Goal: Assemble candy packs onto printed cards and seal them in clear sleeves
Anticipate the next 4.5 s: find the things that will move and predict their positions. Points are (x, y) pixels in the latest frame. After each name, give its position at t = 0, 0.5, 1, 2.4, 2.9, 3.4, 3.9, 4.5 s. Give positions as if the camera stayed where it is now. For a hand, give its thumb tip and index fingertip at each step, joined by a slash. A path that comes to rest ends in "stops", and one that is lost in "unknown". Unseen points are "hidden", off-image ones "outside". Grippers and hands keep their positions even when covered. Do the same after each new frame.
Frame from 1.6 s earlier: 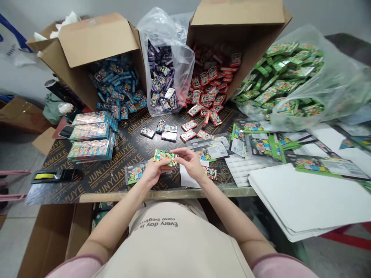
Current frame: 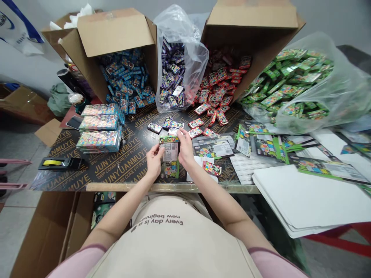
clear sleeve with printed card: (169, 158) (170, 163) (171, 164) (170, 166) (172, 166) (172, 166) (150, 161) (160, 164)
left hand: (164, 146)/(164, 143) (165, 146)/(164, 142) (170, 145)/(167, 145) (172, 152)/(176, 152) (170, 156)/(171, 157) (168, 153)/(172, 151) (157, 176)/(167, 163) (165, 153)/(165, 141)
right hand: (176, 132)/(178, 129) (176, 145)/(178, 138) (175, 145)/(177, 144) (205, 155)/(207, 157) (171, 151)/(174, 151) (178, 143)/(177, 138) (205, 160)/(205, 159) (205, 161)/(206, 161)

